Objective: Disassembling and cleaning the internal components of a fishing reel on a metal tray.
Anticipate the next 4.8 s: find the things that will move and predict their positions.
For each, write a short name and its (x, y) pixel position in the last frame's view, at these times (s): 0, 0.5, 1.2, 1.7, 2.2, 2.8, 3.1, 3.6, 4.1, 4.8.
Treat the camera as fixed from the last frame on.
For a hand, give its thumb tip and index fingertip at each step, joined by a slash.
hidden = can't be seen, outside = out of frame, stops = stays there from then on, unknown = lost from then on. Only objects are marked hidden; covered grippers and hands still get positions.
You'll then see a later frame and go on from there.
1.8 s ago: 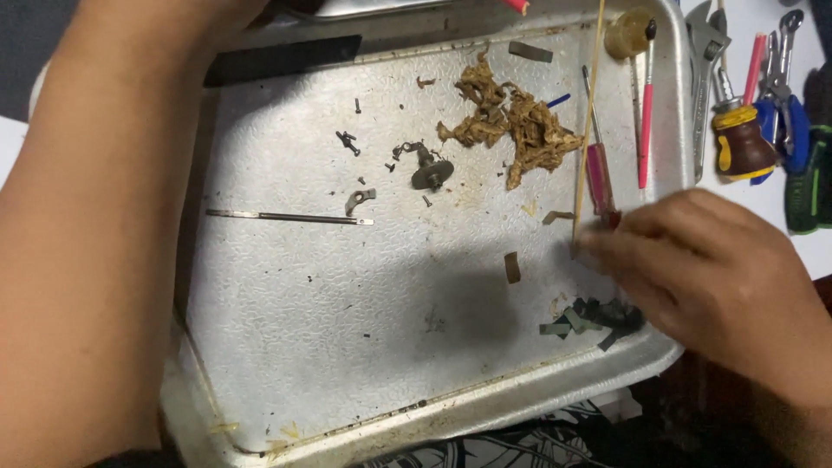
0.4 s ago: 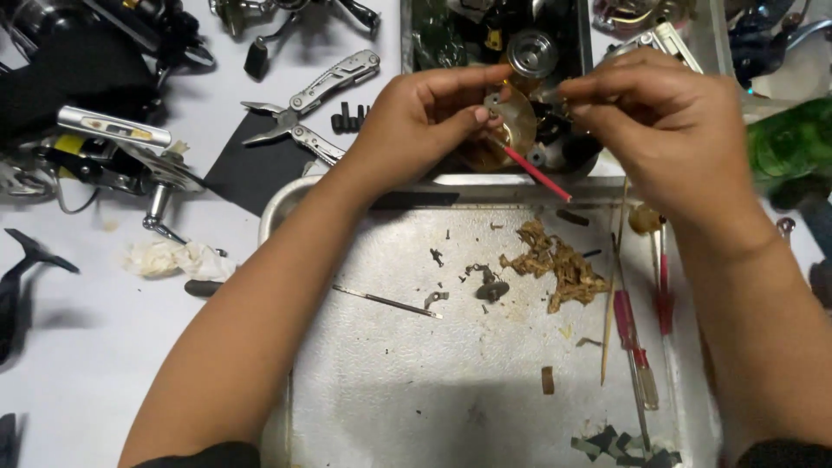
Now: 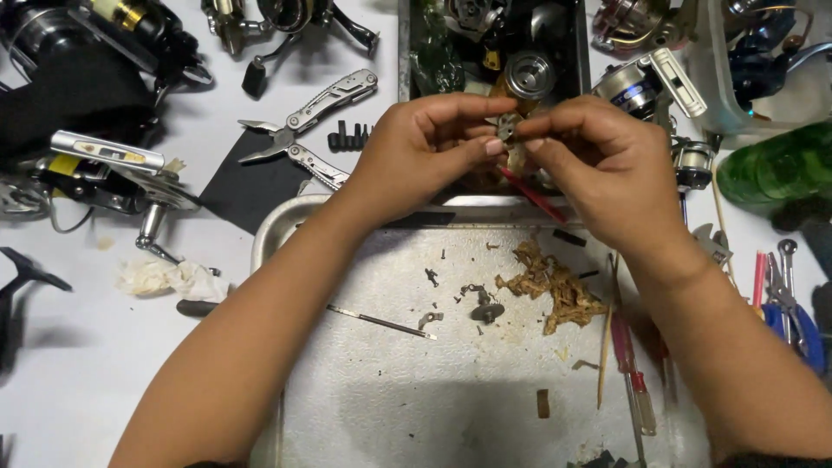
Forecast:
small gray metal reel part: (504, 129) (517, 138) (522, 144) (519, 147) (521, 139) (519, 143) (521, 141) (519, 147) (508, 129) (516, 143)
small gray-green sandpaper piece: (519, 137) (520, 129) (530, 134) (526, 143) (525, 142) (524, 140) (528, 136) (524, 142) (534, 121) (516, 132)
left hand: (499, 153)/(511, 107) (509, 156)/(522, 119) (513, 155)/(523, 134) (513, 156)/(521, 145) (520, 145)/(526, 131) (522, 153)/(526, 138) (521, 153)/(524, 133) (517, 150)/(520, 134) (503, 128)/(506, 104) (512, 135)/(513, 116)
right hand: (529, 143)/(525, 129) (527, 147)/(538, 125) (529, 155)/(544, 103) (525, 152)/(527, 130) (524, 146)/(533, 135) (523, 148)/(528, 138) (530, 137)/(537, 144) (523, 146)/(531, 146) (541, 136)/(543, 109) (526, 153)/(523, 119)

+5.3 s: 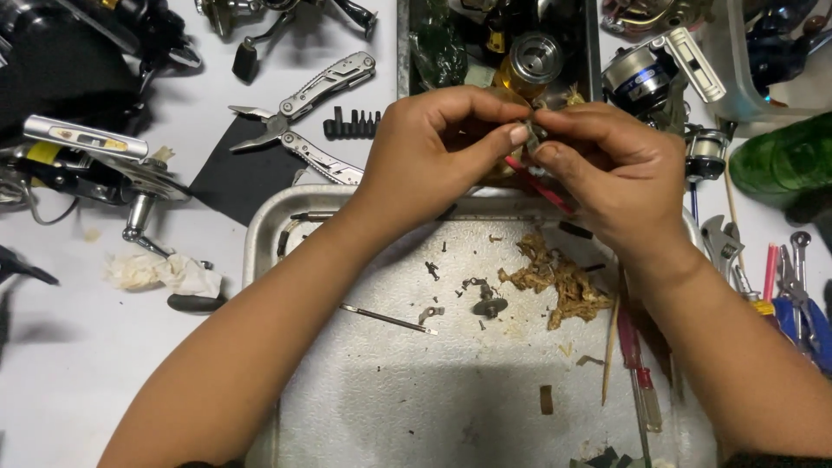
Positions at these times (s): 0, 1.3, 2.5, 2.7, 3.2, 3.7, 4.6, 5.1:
small gray metal reel part: (534, 140) (548, 125) (546, 131) (538, 137) (546, 134) (547, 130) (540, 135) (540, 138)
left hand: (525, 135)/(527, 120) (534, 130)/(540, 112) (536, 130)/(539, 125) (528, 124)/(530, 126) (531, 128)/(532, 128) (531, 133)/(532, 131) (531, 131)/(535, 94) (532, 127)/(536, 80)

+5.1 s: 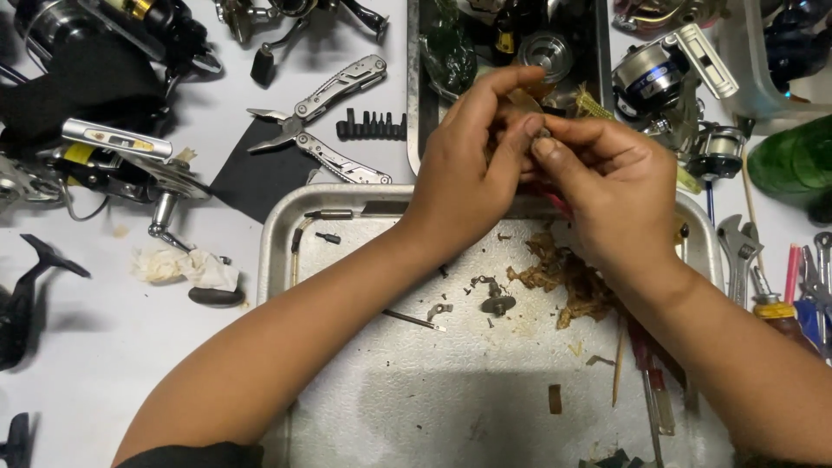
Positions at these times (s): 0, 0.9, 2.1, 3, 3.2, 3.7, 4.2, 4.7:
small gray-green sandpaper piece: hidden hidden hidden (522, 140) (522, 141) (532, 122) stops
left hand: (534, 122)/(539, 76) (530, 123)/(533, 69) (534, 114)/(517, 51) (520, 123)/(527, 76) (523, 129)/(537, 83) (530, 134)/(541, 116) (533, 134)/(541, 120) (531, 135)/(538, 125)

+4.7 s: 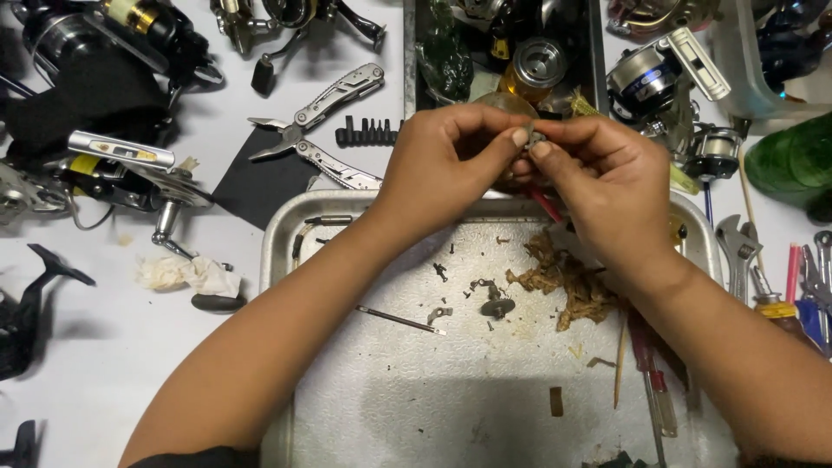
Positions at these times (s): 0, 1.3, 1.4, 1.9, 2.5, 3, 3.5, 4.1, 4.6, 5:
left hand: (527, 140)/(535, 131) (522, 133)/(530, 132) (521, 133)/(529, 129) (525, 137)/(529, 126) (522, 135)/(531, 120) (520, 133)/(531, 113) (518, 136)/(528, 115) (517, 123)/(531, 111) (521, 133)/(531, 120) (524, 135)/(532, 121)

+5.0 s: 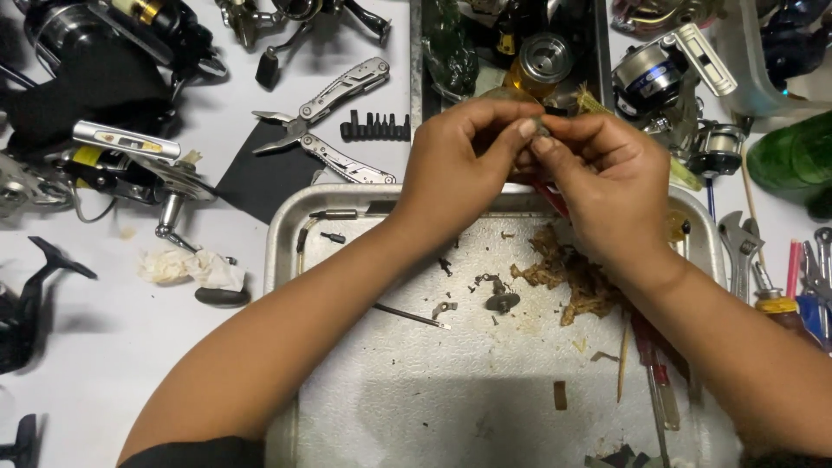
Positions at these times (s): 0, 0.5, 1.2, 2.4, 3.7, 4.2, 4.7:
small gray metal reel part: (542, 131) (551, 114) (552, 111) (545, 131) stops
small gray-green sandpaper piece: (536, 122) hidden hidden (536, 142) (540, 122) (540, 123) hidden
left hand: (532, 129)/(540, 115) (503, 102)/(513, 86) (509, 108)/(519, 96) (534, 131)/(542, 122) (534, 127)/(539, 114) (529, 125)/(538, 116) (532, 125)/(538, 122)
right hand: (534, 145)/(539, 133) (559, 130)/(557, 101) (562, 128)/(557, 95) (544, 143)/(540, 132) (535, 145)/(535, 128) stops

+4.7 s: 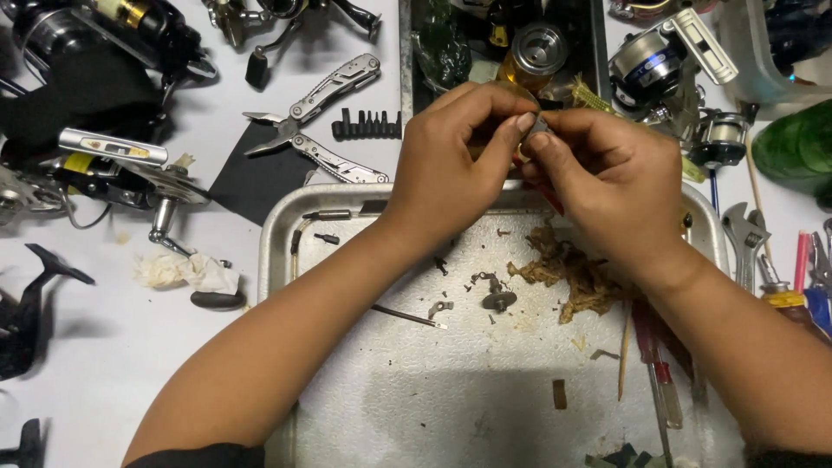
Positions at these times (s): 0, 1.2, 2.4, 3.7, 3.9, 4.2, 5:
left hand: (523, 120)/(530, 116) (522, 122)/(532, 116) (521, 118)/(533, 86) (525, 120)/(533, 90) (520, 113)/(530, 89) (511, 95)/(496, 44) (526, 121)/(531, 97)
right hand: (530, 136)/(529, 120) (532, 135)/(535, 128) (523, 154)/(523, 138) (533, 138)/(533, 125) (524, 150)/(526, 138) (544, 135)/(535, 113) (545, 129)/(539, 112)

